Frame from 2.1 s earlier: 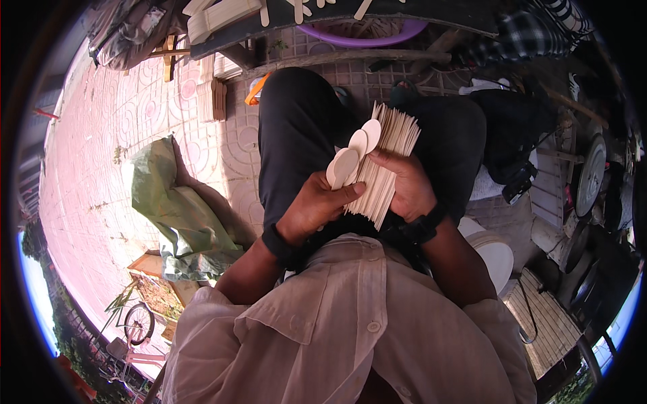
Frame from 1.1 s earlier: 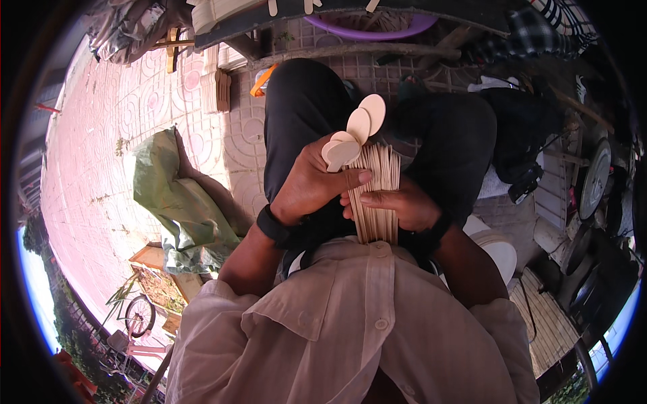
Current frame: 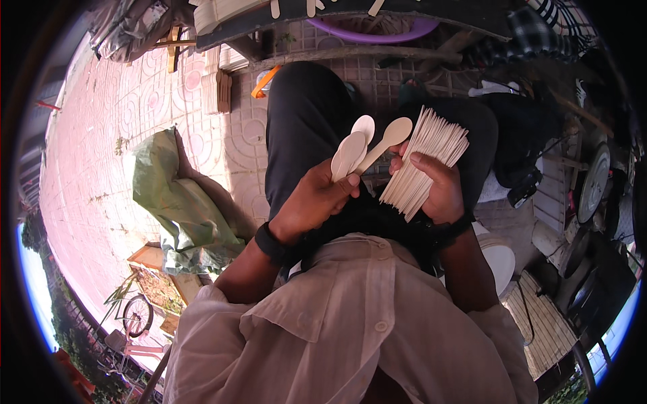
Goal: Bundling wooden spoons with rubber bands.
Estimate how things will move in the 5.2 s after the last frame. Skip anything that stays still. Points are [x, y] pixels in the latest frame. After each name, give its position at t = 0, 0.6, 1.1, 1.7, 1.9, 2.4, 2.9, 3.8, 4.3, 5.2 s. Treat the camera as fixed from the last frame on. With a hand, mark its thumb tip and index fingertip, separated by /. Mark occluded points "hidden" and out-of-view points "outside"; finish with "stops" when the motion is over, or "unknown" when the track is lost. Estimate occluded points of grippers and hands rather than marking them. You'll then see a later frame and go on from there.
large bundle of wooden spoons: [425, 164] [416, 140] [404, 153] [390, 160] [392, 158] [393, 155] [396, 156] [385, 170] stops
small bunch of wooden spoons: [352, 160] [367, 192] [367, 204] [358, 207] [356, 207] [350, 206] [350, 206] [348, 158] [351, 158] [352, 154]
left hand: [362, 177]/[360, 179] [379, 208]/[381, 213] [381, 224]/[387, 226] [355, 186]/[380, 216] [357, 184]/[377, 211] [355, 181]/[375, 204] [353, 190]/[373, 194] [348, 152]/[362, 134] [346, 157]/[360, 133] [357, 150]/[362, 127]
right hand: [419, 154]/[406, 144] [399, 140]/[392, 120] [386, 167]/[374, 144] [383, 165]/[366, 146] [378, 169]/[365, 147] [370, 172]/[365, 147] [376, 170]/[369, 150] [376, 172]/[366, 155] [372, 174]/[363, 152] [374, 172]/[367, 145]

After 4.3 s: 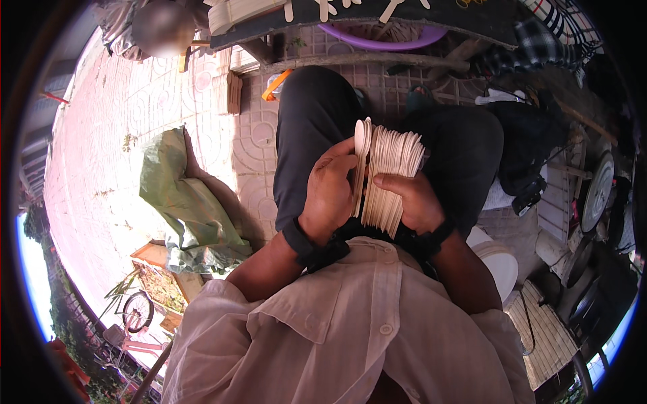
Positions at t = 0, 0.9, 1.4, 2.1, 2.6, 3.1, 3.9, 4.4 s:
large bundle of wooden spoons: [390, 179] [390, 178] [386, 175] [390, 192] [393, 193] [393, 189] [394, 181] [391, 177]
left hand: [356, 160]/[370, 137] [367, 153]/[372, 131] [369, 156]/[379, 137] [382, 197]/[379, 149] [381, 222]/[388, 175] [380, 215]/[383, 186] [395, 215]/[394, 179] [397, 212]/[384, 176]
right hand: [381, 178]/[373, 156] [383, 176]/[377, 149] [379, 179]/[373, 154] [388, 196]/[370, 176] [393, 193]/[369, 175] [393, 187]/[372, 174] [395, 171]/[374, 161] [392, 166]/[372, 158]

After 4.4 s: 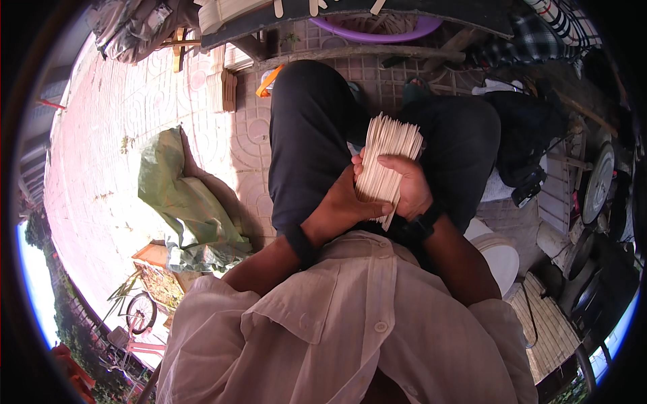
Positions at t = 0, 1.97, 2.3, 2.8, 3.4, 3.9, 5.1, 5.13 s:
large bundle of wooden spoons: [386, 170] [366, 212] [369, 207] [436, 156] [457, 176] [450, 181] [418, 190] [415, 193]
yellow rubber band: hidden outside outside outside outside [472, 7] [382, 171] [377, 172]
left hand: [392, 205]/[379, 169] [393, 178]/[391, 166] [394, 165]/[385, 163] [459, 109]/[455, 100] [446, 29]/[451, 11] [470, 20]/[476, 12] [380, 163]/[383, 162] [377, 167]/[380, 165]
right hand: [386, 158]/[366, 151] [356, 206]/[340, 199] [353, 203]/[340, 200] [424, 158]/[406, 143] [459, 179]/[434, 153] [454, 182]/[427, 156] [417, 198]/[403, 158] [413, 200]/[398, 159]

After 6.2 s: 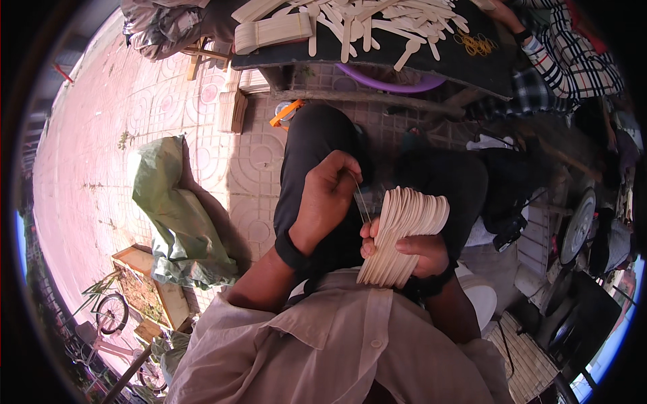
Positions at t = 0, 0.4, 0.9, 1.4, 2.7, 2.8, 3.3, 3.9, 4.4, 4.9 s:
large bundle of wooden spoons: [402, 236] [410, 236] [405, 242] [375, 246] [381, 229] [363, 255] [376, 241] [375, 259] [405, 225] [369, 241]
yellow rubber band: [362, 204] [368, 224] [371, 254] [372, 217] [341, 230] [326, 242] [336, 251] [328, 245] [359, 226] [336, 216]
left hand: [357, 178]/[365, 172] [356, 205]/[365, 201] [349, 253]/[374, 248] [366, 248]/[401, 195] [257, 207]/[300, 221] [258, 206]/[306, 218] [326, 245]/[343, 244] [318, 233]/[316, 240] [312, 232]/[320, 238] [306, 218]/[343, 209]
right hand: [408, 246]/[380, 227] [421, 245]/[393, 226] [411, 250]/[384, 224] [369, 260]/[347, 235] [373, 243]/[371, 209] [369, 265]/[367, 220] [375, 240]/[371, 230] [373, 262]/[363, 241] [401, 232]/[383, 198] [379, 245]/[371, 216]

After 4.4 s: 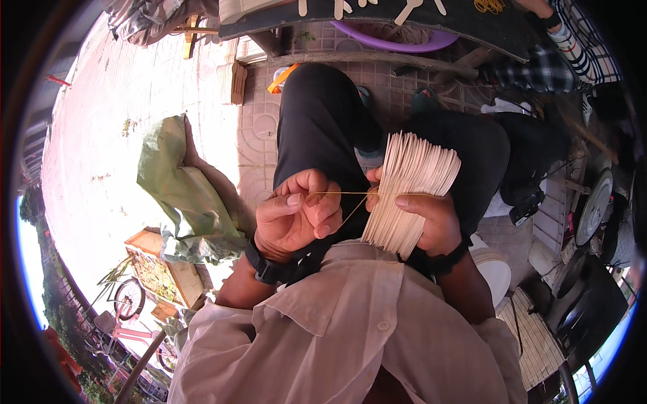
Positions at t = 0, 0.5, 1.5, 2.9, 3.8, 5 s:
large bundle of wooden spoons: [408, 194] [370, 212] [387, 185] [383, 202] [373, 188] [406, 148]
yellow rubber band: [354, 197] [329, 185] [387, 176] [386, 181] [369, 175] [411, 141]
left hand: [300, 205]/[311, 211] [294, 191]/[336, 177] [355, 179]/[353, 139] [377, 193]/[388, 156] [374, 205]/[381, 184] [386, 183]/[382, 173]
right hand: [404, 202]/[383, 164] [382, 216]/[371, 184] [383, 197]/[360, 161] [392, 191]/[400, 168] [387, 179]/[382, 163] [404, 167]/[402, 127]

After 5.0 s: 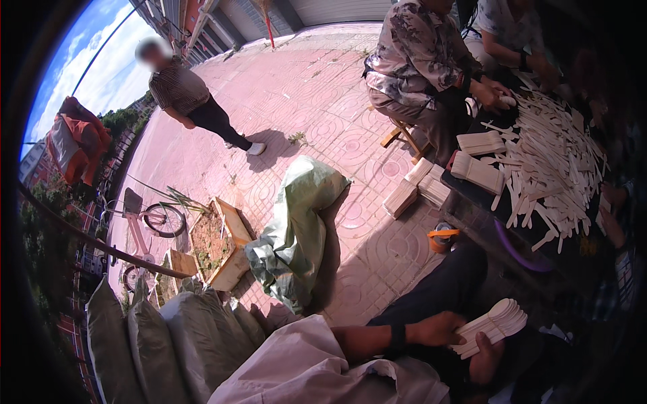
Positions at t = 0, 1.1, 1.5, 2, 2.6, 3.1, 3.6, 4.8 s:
large bundle of wooden spoons: [489, 327] [550, 207] [555, 225] [563, 258] [567, 261] [562, 255] [572, 287] [501, 321]
yellow rubber band: [495, 324] [549, 210] [554, 228] hidden hidden hidden hidden [508, 315]
left hand: [465, 340]/[464, 334] [541, 220]/[546, 213] [543, 230]/[549, 222] [547, 246]/[554, 240] [552, 246]/[557, 238] [548, 247]/[552, 240] [547, 296]/[549, 287] [505, 314]/[512, 307]
right hand: [483, 337]/[495, 314] [539, 258]/[549, 241] [552, 261]/[564, 244] [553, 257]/[556, 249] [555, 263]/[560, 253] [551, 264]/[555, 255] [552, 309]/[559, 296] [485, 340]/[492, 330]

